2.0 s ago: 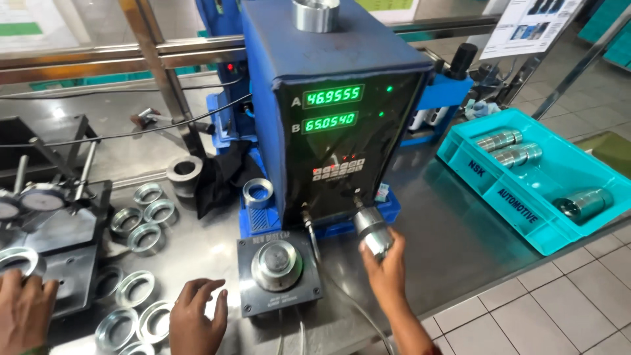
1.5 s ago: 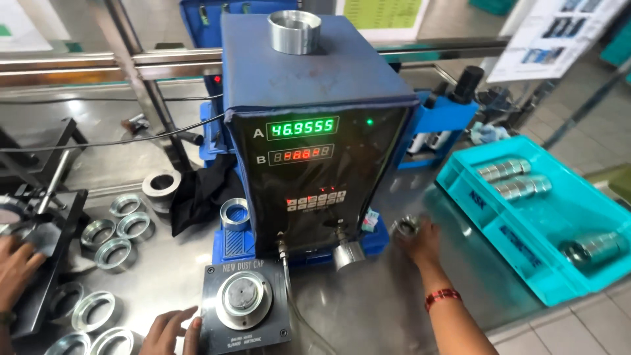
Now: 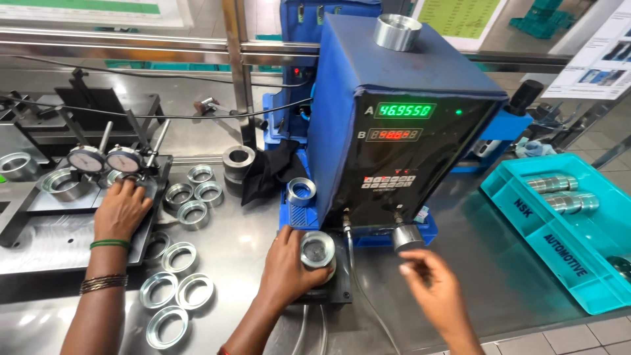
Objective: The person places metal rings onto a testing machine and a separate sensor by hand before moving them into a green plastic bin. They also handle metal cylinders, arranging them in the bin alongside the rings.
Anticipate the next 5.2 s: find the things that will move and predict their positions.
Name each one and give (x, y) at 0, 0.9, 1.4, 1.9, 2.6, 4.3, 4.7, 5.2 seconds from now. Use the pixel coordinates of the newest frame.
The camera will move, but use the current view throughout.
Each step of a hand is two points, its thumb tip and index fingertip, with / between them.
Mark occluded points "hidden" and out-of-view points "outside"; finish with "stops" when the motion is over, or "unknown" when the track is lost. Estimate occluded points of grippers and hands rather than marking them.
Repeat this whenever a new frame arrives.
steel ring: (317, 249) (309, 256) (313, 260) (316, 258) (307, 250) outside outside outside
left hand: (331, 268)/(306, 232) (259, 267)/(238, 246) (270, 267)/(252, 241) (312, 265)/(288, 248) (240, 267)/(201, 260) unknown
right hand: (402, 271)/(404, 254) (313, 272)/(298, 237) (364, 289)/(370, 253) (416, 308)/(436, 278) (407, 316)/(411, 285) outside outside outside

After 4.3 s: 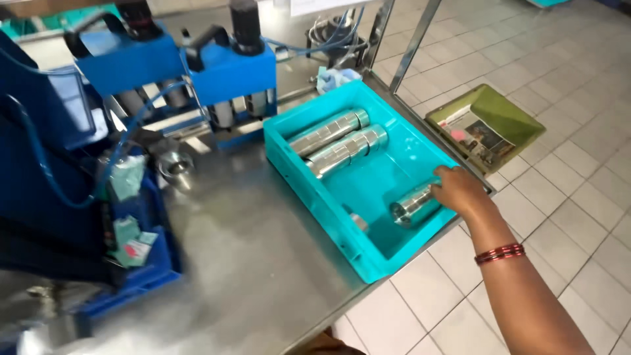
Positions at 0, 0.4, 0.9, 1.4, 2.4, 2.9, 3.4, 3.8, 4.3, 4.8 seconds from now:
steel ring: (436, 188) (427, 175) (427, 175) (427, 175) (427, 175) (427, 175) (403, 170) (398, 166) (291, 232) (279, 236)
steel ring: hidden hidden (402, 217) (414, 198) (235, 289) (220, 276) stops
steel ring: hidden hidden hidden hidden (238, 300) (267, 310) (256, 308) stops
steel ring: hidden hidden (422, 196) (433, 190) (371, 186) (287, 277) stops
steel ring: (357, 223) (357, 223) (357, 223) (357, 223) (357, 223) (367, 221) (378, 218) (387, 216) (243, 234) (254, 242)
right hand: (429, 188)/(433, 173) (445, 169)/(437, 160) (457, 165)/(449, 158) (454, 163)/(447, 157) (381, 184)/(365, 172) (287, 239)/(280, 240) (406, 163)/(398, 153) (404, 162)/(394, 150) (286, 220)/(276, 222) (327, 154)/(314, 136)

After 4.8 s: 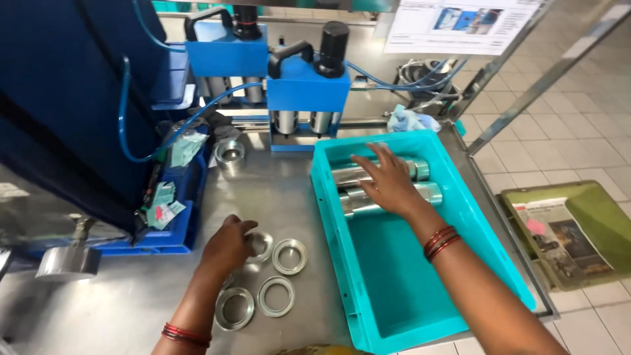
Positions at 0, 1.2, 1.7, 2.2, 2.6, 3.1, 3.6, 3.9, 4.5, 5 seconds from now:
steel ring: (256, 245) (236, 244) stops
steel ring: hidden (408, 252) (274, 238) (135, 311) (172, 269) stops
steel ring: hidden hidden (253, 239) (161, 323) (153, 286) (172, 308) (177, 311) stops
steel ring: hidden (436, 245) (361, 225) (323, 303) (294, 274) stops
steel ring: hidden hidden hidden hidden hidden (361, 220) (315, 223) (232, 283) (110, 311) (133, 302)
steel ring: hidden (356, 220) (356, 220) (356, 220) (356, 220) (365, 218) (332, 213) (252, 268) (298, 327) (298, 320)
left hand: (252, 243)/(254, 223) (425, 250)/(404, 237) (268, 255)/(266, 225) (155, 345)/(159, 335) (169, 303)/(187, 291) (178, 343)/(189, 332) (219, 302)/(205, 262) (256, 299)/(232, 252) (143, 305)/(98, 295) (235, 278)/(214, 245)
right hand: (360, 186)/(354, 164) (426, 256)/(425, 230) (373, 224)/(368, 198) (328, 287)/(321, 282) (306, 255)/(303, 244) (355, 215)/(359, 200) (346, 220)/(346, 188) (257, 280)/(256, 246) (298, 323)/(287, 307) (300, 304)/(302, 261)

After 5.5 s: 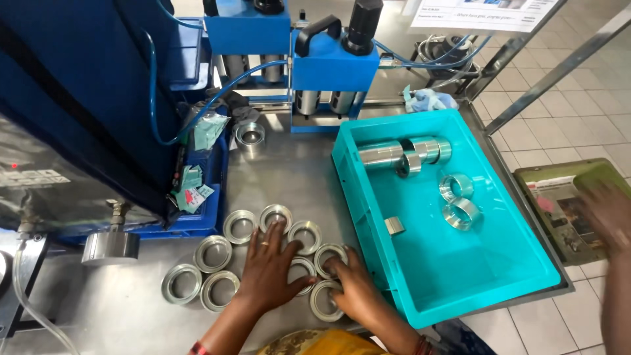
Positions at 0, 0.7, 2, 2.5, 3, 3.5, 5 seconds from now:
steel ring: (250, 307) (222, 338) (214, 329) stops
steel ring: (300, 275) (260, 317) hidden (251, 311) stops
steel ring: (220, 291) (202, 289) (209, 290) stops
steel ring: (331, 260) (262, 274) (252, 269) stops
steel ring: (328, 301) (297, 308) stops
steel ring: (394, 226) (394, 226) (423, 211) (292, 193) (263, 194) stops
steel ring: (456, 188) (456, 188) (450, 190) (438, 194) (337, 258) (291, 207) (291, 207)
left hand: (315, 280)/(301, 240) (255, 310)/(260, 282) (416, 230)/(419, 216) (306, 200)/(301, 181) (264, 212)/(250, 178) (300, 237)/(299, 209) (324, 285)/(306, 232)
right hand: (332, 292)/(327, 264) (336, 268)/(328, 246) (443, 202)/(447, 181) (431, 201)/(432, 182) (346, 254)/(324, 241) (441, 253)/(428, 237) (385, 163)/(368, 151)

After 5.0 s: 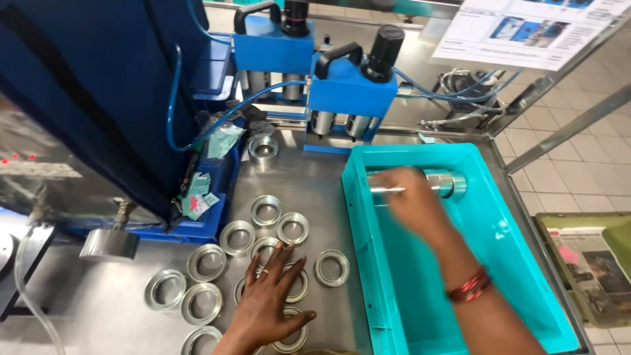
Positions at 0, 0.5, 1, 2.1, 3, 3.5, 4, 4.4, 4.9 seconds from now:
steel ring: hidden (422, 184) (417, 183) (318, 266) (335, 238) stops
steel ring: hidden hidden (403, 181) (269, 287) (314, 277) stops
steel ring: hidden hidden (377, 184) (377, 184) (376, 184) (375, 184) (391, 176) (290, 239) (226, 252)
steel ring: hidden hidden (391, 184) (391, 184) (391, 184) (391, 183) (406, 170) (297, 226) (275, 224)
left hand: (312, 317)/(301, 257) (311, 311)/(303, 261) (320, 307)/(315, 259) (290, 326)/(284, 320) (304, 274)/(300, 261) (312, 275)/(318, 248) (307, 278)/(309, 244) (283, 250)/(280, 228) (215, 263)/(205, 250)
right hand: (390, 196)/(375, 181) (415, 182)/(430, 172) (399, 189)/(424, 170) (316, 280)/(296, 261) (370, 200)/(356, 183) (380, 183)/(404, 167) (419, 168)/(409, 147) (296, 239)/(286, 211) (301, 236)/(267, 221)

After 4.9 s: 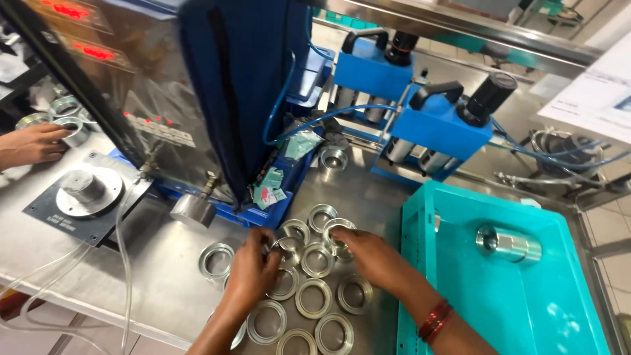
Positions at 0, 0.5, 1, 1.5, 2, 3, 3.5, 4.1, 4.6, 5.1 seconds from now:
steel ring: (283, 247) (297, 240) (302, 244) (300, 243) (298, 242) (298, 242) (298, 242) (298, 242) hidden hidden
steel ring: (339, 235) (341, 237) (340, 237) (344, 225) (312, 205) (343, 232) stops
steel ring: (488, 239) (495, 240) (468, 224) (408, 232) (383, 231) stops
steel ring: (504, 244) (504, 244) (504, 244) (504, 244) (504, 244) (499, 238) (491, 242) (501, 248) (459, 256) (313, 273)
steel ring: (518, 248) (518, 248) (518, 248) (518, 248) (518, 248) (514, 242) (507, 243) (510, 259) (474, 250) (345, 266)
left hand: (276, 254)/(270, 239) (309, 268)/(301, 255) (332, 264)/(339, 248) (337, 211)/(340, 218) (315, 198)/(316, 197) (344, 221)/(348, 208) (313, 228)/(316, 215) (304, 236)/(307, 224) (306, 261)/(314, 247) (302, 283)/(306, 265)
right hand: (361, 254)/(333, 229) (468, 222)/(473, 207) (506, 201)/(485, 201) (407, 234)/(414, 202) (391, 220)/(377, 212) (494, 236)/(538, 236) (483, 256)/(517, 234) (496, 256)/(503, 252) (500, 259)/(482, 257) (341, 288)/(331, 264)

